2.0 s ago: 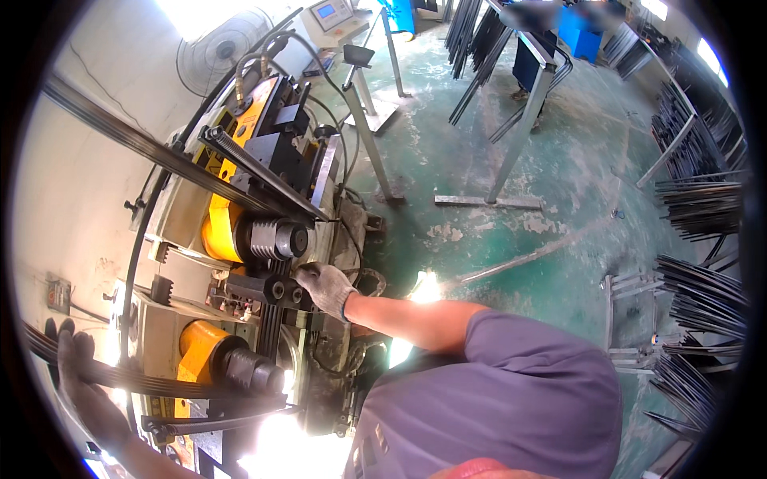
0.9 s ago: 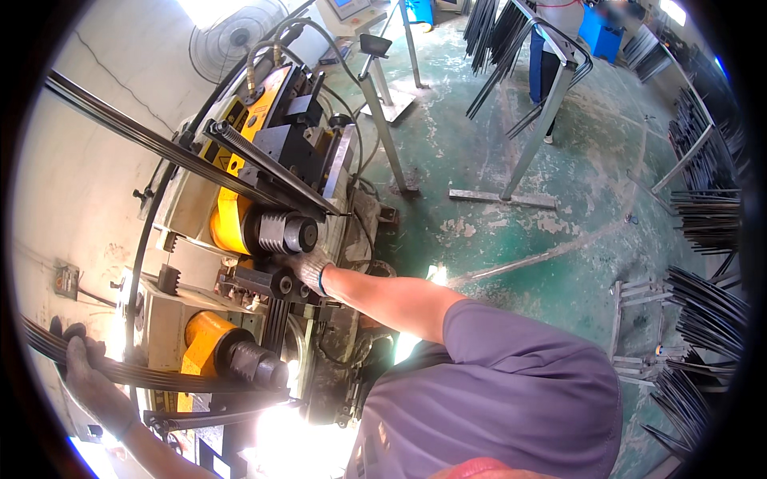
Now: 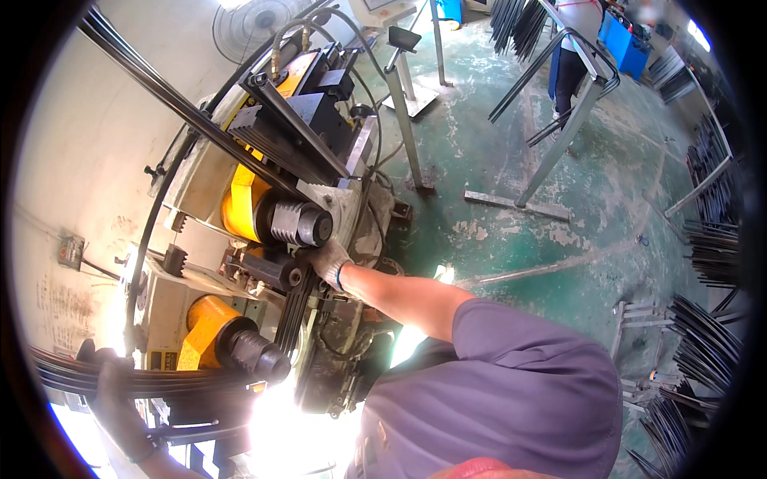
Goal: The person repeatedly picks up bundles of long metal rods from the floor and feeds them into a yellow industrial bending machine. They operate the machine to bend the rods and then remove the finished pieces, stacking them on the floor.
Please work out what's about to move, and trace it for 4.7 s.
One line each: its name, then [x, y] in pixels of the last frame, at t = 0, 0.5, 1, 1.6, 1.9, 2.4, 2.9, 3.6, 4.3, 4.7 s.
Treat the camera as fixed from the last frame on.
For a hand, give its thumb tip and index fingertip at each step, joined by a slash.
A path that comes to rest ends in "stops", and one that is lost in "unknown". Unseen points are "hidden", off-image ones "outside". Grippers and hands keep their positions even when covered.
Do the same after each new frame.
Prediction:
bundle of dark metal rods: [294, 311] [294, 310] [292, 312] [368, 454] outside hidden hidden hidden hidden hidden
left hand: [104, 365]/[91, 341] [106, 372]/[91, 351] [99, 382]/[88, 364] unknown
right hand: [301, 257]/[300, 253] [297, 261]/[295, 253] [299, 261]/[295, 256] [345, 351]/[338, 334] [305, 453]/[310, 451] unknown

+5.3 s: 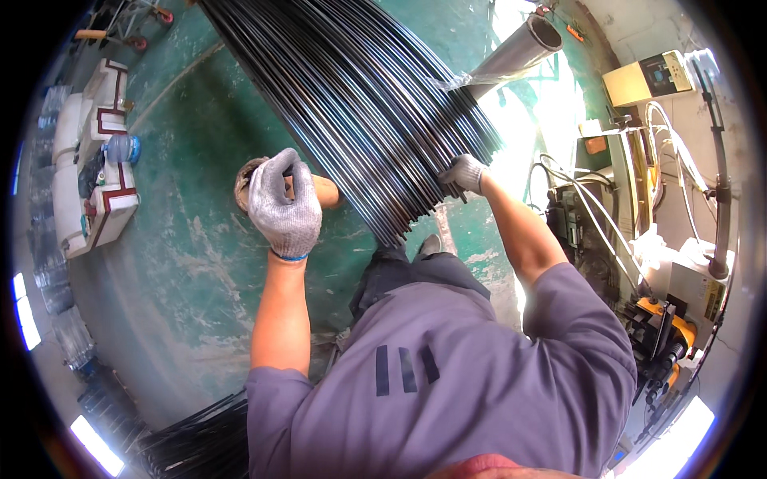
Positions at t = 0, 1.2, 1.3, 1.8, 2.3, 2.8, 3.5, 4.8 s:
bundle of dark metal rods: [374, 102] [414, 150] [423, 168] [545, 257] [654, 300] [661, 303] [656, 332] [656, 326]
left hand: [296, 164]/[293, 157] [396, 116]/[416, 128] [418, 137]/[430, 145] [548, 151]/[553, 153] [691, 223]/[693, 224] [677, 223]/[675, 225] [679, 250]/[678, 255] [676, 269]/[674, 273]
right hand: [442, 178]/[448, 176] [508, 354]/[515, 355] [516, 360]/[522, 363] [564, 382]/[570, 379] [622, 357]/[623, 355] [644, 368]/[643, 366] [649, 356]/[651, 354] [624, 354]/[622, 352]

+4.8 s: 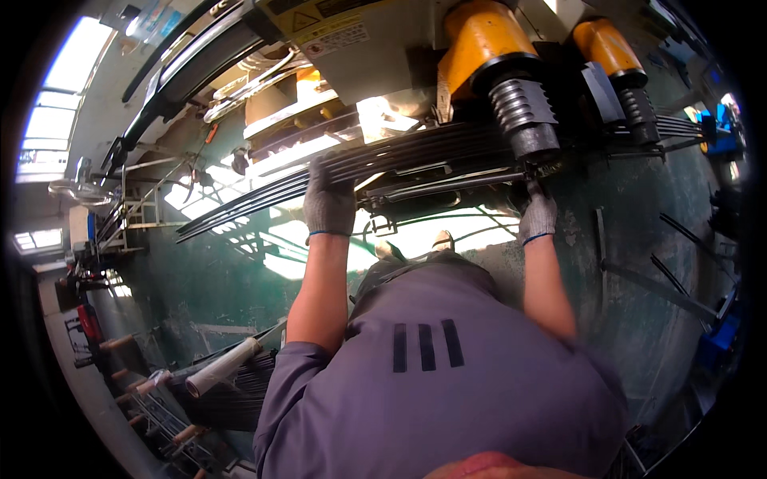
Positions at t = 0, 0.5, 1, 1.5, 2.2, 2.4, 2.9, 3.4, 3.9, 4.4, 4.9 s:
bundle of dark metal rods: [461, 141] [464, 142] [433, 146] [503, 139] [551, 162] [545, 163] [543, 117] [544, 118] [552, 118] [564, 120] [573, 123]
left hand: [313, 164]/[327, 153] [183, 242]/[199, 220] [179, 219]/[199, 207] [183, 218]/[196, 205] [310, 226]/[325, 221] [375, 204]/[378, 196] [365, 179]/[361, 173] [287, 180]/[298, 157] [285, 145]/[280, 139] [164, 9]/outside unknown
right hand: [532, 182]/[533, 176] [508, 224]/[508, 224] [495, 265]/[493, 266] [478, 263]/[480, 263] [524, 230]/[524, 231] [533, 218]/[532, 219] [553, 188]/[557, 184] [604, 129]/[592, 119] [606, 126]/[593, 115] [581, 103]/[575, 95] [571, 110]/[570, 93]

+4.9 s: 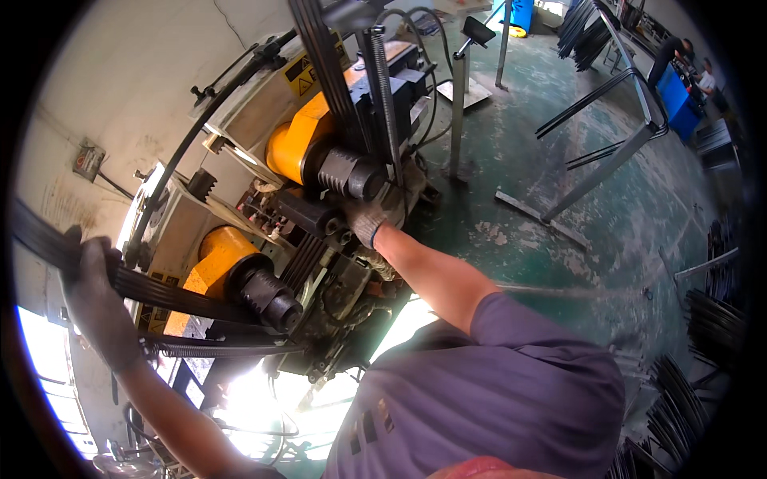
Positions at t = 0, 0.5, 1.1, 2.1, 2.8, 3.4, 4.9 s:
bundle of dark metal rods: [302, 261] [302, 262] [302, 262] [304, 268] [297, 268] [297, 281] hidden
left hand: [91, 244]/[86, 230] [96, 236]/[90, 224] [96, 238]/[86, 221] [77, 275]/[89, 261] [90, 271]/[80, 260] [88, 295]/[81, 284] unknown
right hand: [340, 210]/[328, 198] [327, 207]/[325, 198] [327, 204]/[323, 196] [346, 210]/[338, 211] [351, 209]/[344, 205] [361, 205]/[356, 200] unknown

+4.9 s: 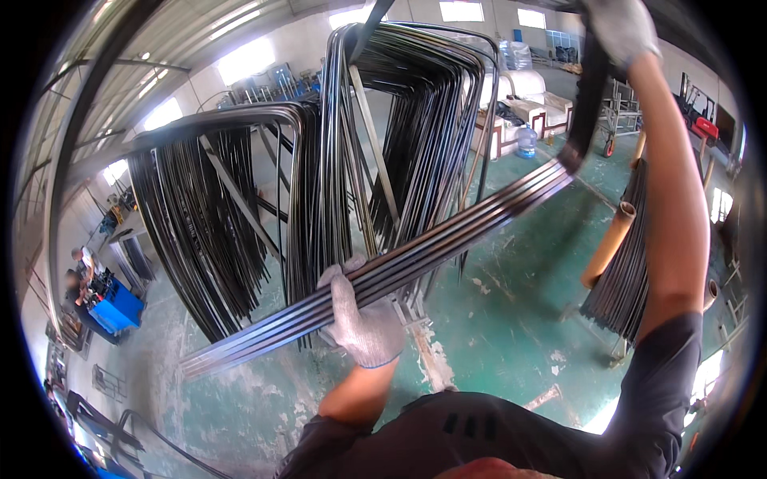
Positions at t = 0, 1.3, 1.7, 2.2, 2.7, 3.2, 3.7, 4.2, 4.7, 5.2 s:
bundle of dark metal rods: hidden hidden [651, 285] [653, 287] [643, 283] [653, 280] [647, 311] [660, 351] [671, 440] hidden
left hand: [342, 279]/[347, 262] [628, 286]/[629, 287] [634, 290]/[634, 291] [639, 277]/[639, 279] [632, 272]/[631, 275] [634, 278]/[633, 281] [645, 304]/[645, 310] [696, 312]/[693, 315] unknown
right hand: outside [626, 330]/[643, 337] [626, 335]/[627, 340] [627, 336]/[625, 342] [622, 330]/[621, 334] [638, 319]/[635, 325] [588, 424]/[583, 435] [550, 462]/[548, 466] outside outside

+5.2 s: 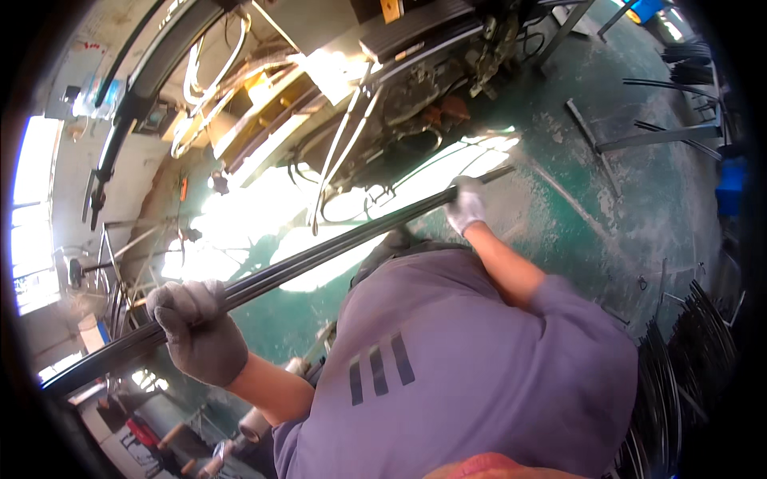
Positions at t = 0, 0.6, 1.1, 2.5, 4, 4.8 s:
bundle of dark metal rods: [288, 268] [381, 99] [429, 32] [427, 36] [450, 16] [484, 43]
left hand: [156, 311]/[169, 298] [206, 192]/[209, 175] [253, 150]/[260, 144] [264, 127]/[269, 117] [171, 249]/[185, 236] [349, 125]/[354, 120]
right hand: [451, 193]/[459, 182] [518, 44]/[517, 42] outside [508, 63]/[505, 66] [472, 149]/[472, 150] [511, 102]/[516, 108]

